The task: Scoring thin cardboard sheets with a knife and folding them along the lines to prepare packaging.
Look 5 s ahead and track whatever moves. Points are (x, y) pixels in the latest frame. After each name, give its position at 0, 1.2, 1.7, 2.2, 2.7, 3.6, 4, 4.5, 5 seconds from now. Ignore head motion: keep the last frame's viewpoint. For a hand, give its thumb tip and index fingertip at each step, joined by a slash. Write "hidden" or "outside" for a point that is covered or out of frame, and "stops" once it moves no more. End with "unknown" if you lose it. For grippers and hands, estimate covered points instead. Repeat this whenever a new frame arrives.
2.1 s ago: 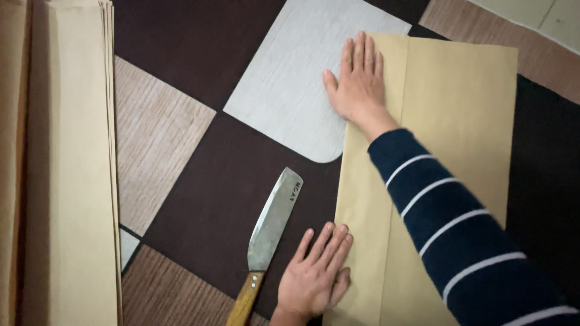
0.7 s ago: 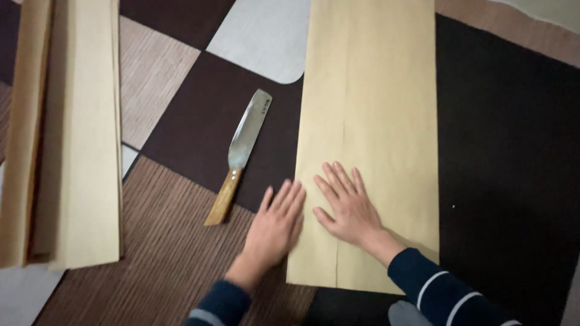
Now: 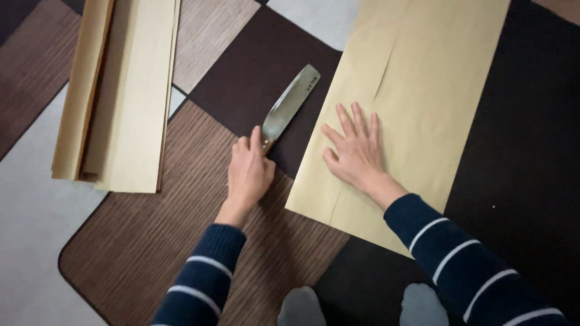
knife with wooden handle: (274, 129) (289, 271) (282, 264) (276, 248) (271, 257) (276, 248) stops
left hand: (265, 166)/(255, 128) (276, 302)/(267, 281) (277, 294)/(265, 277) (276, 275)/(263, 261) (270, 285)/(257, 270) (276, 272)/(262, 257) (270, 276)/(257, 261) (270, 273)/(256, 257) (273, 277)/(258, 261)
right hand: (329, 150)/(325, 128) (316, 142)/(323, 113) (316, 143)/(323, 114) (316, 144)/(323, 116) (315, 145)/(323, 116) (315, 146)/(323, 116) (316, 147)/(324, 117) (315, 148)/(322, 119) (316, 152)/(322, 122)

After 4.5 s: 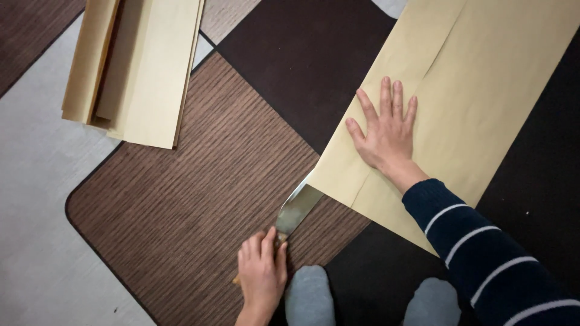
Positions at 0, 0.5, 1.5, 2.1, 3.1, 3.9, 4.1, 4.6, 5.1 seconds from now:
knife with wooden handle: (287, 221) (290, 223) (293, 218) (299, 203) (305, 176) (304, 180) (305, 178) (313, 161) (318, 152)
left hand: (284, 245)/(272, 229) (286, 249)/(274, 232) (288, 244)/(277, 228) (293, 228)/(283, 210) (343, 212)/(340, 188) (297, 208)/(283, 191) (298, 206)/(284, 190) (307, 188)/(294, 173) (310, 179)/(297, 165)
right hand: (350, 121)/(362, 89) (350, 126)/(361, 93) (350, 134)/(368, 97) (350, 135)/(371, 97) (368, 84)/(386, 54) (383, 53)/(404, 17) (382, 55)/(404, 17) (385, 52)/(405, 16) (387, 50)/(406, 17)

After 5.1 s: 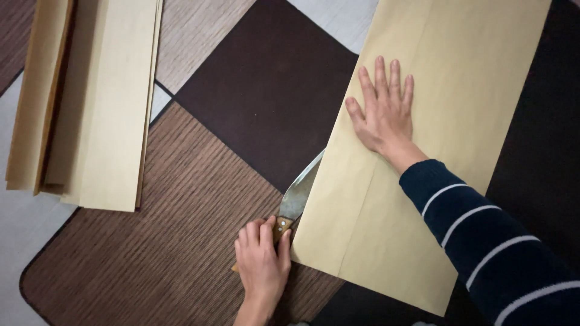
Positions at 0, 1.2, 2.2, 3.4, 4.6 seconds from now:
knife with wooden handle: (293, 204) (308, 158) (312, 136) (311, 141) (323, 98)
left hand: (288, 233)/(272, 219) (301, 187)/(288, 174) (340, 187)/(339, 162) (305, 167)/(293, 153) (316, 124)/(305, 109)
right hand: (350, 100)/(365, 68) (349, 100)/(369, 63) (375, 34)/(381, 6) (381, 21)/outside (378, 22)/outside

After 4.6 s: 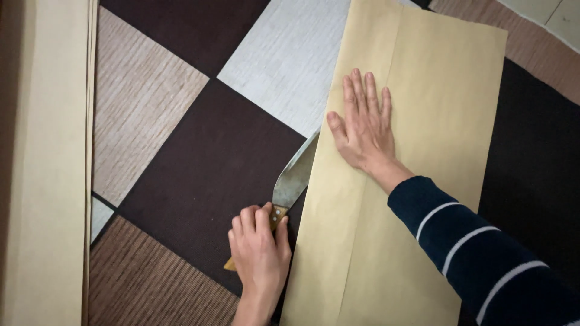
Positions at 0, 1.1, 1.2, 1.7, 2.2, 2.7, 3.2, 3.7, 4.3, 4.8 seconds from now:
knife with wooden handle: (287, 190) (296, 151) (297, 144) (301, 114) (309, 83) (313, 61) (315, 50) (284, 62) (275, 121) (275, 121)
narrow tan cardboard strip: hidden hidden hidden hidden hidden hidden hidden (330, 166) (337, 212) (323, 217)
left hand: (283, 220)/(270, 205) (292, 181)/(278, 168) (292, 174)/(279, 159) (300, 143)/(286, 129) (308, 114)/(293, 101) (311, 94)/(296, 81) (313, 83)/(298, 71) (287, 99)/(268, 88) outside/(261, 312) outside
right hand: (333, 114)/(349, 77) (326, 117)/(348, 76) (326, 117)/(347, 76) (321, 117)/(343, 77) (319, 118)/(342, 78) (319, 117)/(340, 79) (317, 121)/(337, 81) (324, 117)/(334, 91) (338, 127)/(347, 124) (365, 231)/(367, 203)

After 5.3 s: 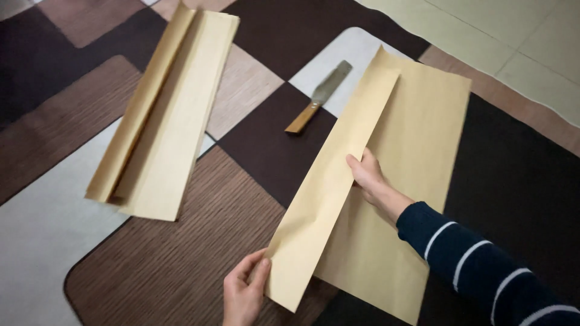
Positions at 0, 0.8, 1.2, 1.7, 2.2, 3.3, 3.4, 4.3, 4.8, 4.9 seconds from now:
large tan cardboard sheet: (399, 181) (399, 181) (399, 181) (399, 181) (399, 181) (398, 170) (400, 169) (389, 181) (390, 186) (390, 186)
narrow tan cardboard strip: (333, 172) (194, 133) (197, 113) (283, 128) stops
left hand: (266, 265)/(269, 255) (161, 242)/(159, 241) (152, 196)/(143, 196) (334, 197)/(315, 166) (417, 161)/(422, 156) (332, 260)/(340, 226) (340, 260)/(349, 229) (339, 248)/(352, 222) (338, 251)/(350, 222) (337, 253)/(349, 223)
right hand: (349, 159)/(349, 153) (211, 150)/(218, 147) (235, 160)/(241, 155) (318, 167)/(284, 170) (413, 163)/(389, 159) (377, 247)/(375, 215) (376, 232)/(375, 213) (370, 216)/(377, 219) (374, 223)/(382, 226) (375, 222)/(382, 226)

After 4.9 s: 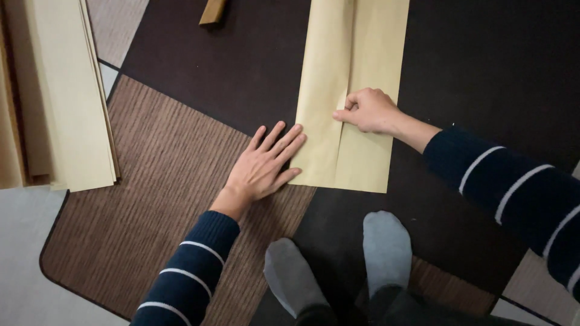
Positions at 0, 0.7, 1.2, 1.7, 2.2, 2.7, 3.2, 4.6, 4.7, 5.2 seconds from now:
left hand: (300, 172)/(304, 135) (299, 171)/(304, 135) (299, 172)/(305, 136) (299, 173)/(303, 137) (298, 182)/(300, 148) (298, 182)/(301, 148) (297, 183)/(300, 150) (284, 228)/(293, 201) (286, 201)/(293, 184) (296, 152)/(299, 119)
right hand: (338, 119)/(348, 120) (341, 119)/(349, 120) (341, 118)/(350, 119) (337, 118)/(347, 119) (313, 140)/(313, 129) (303, 137)/(292, 123) (304, 143)/(292, 128) (305, 121)/(299, 95) (303, 124)/(295, 100) (307, 97)/(293, 79)

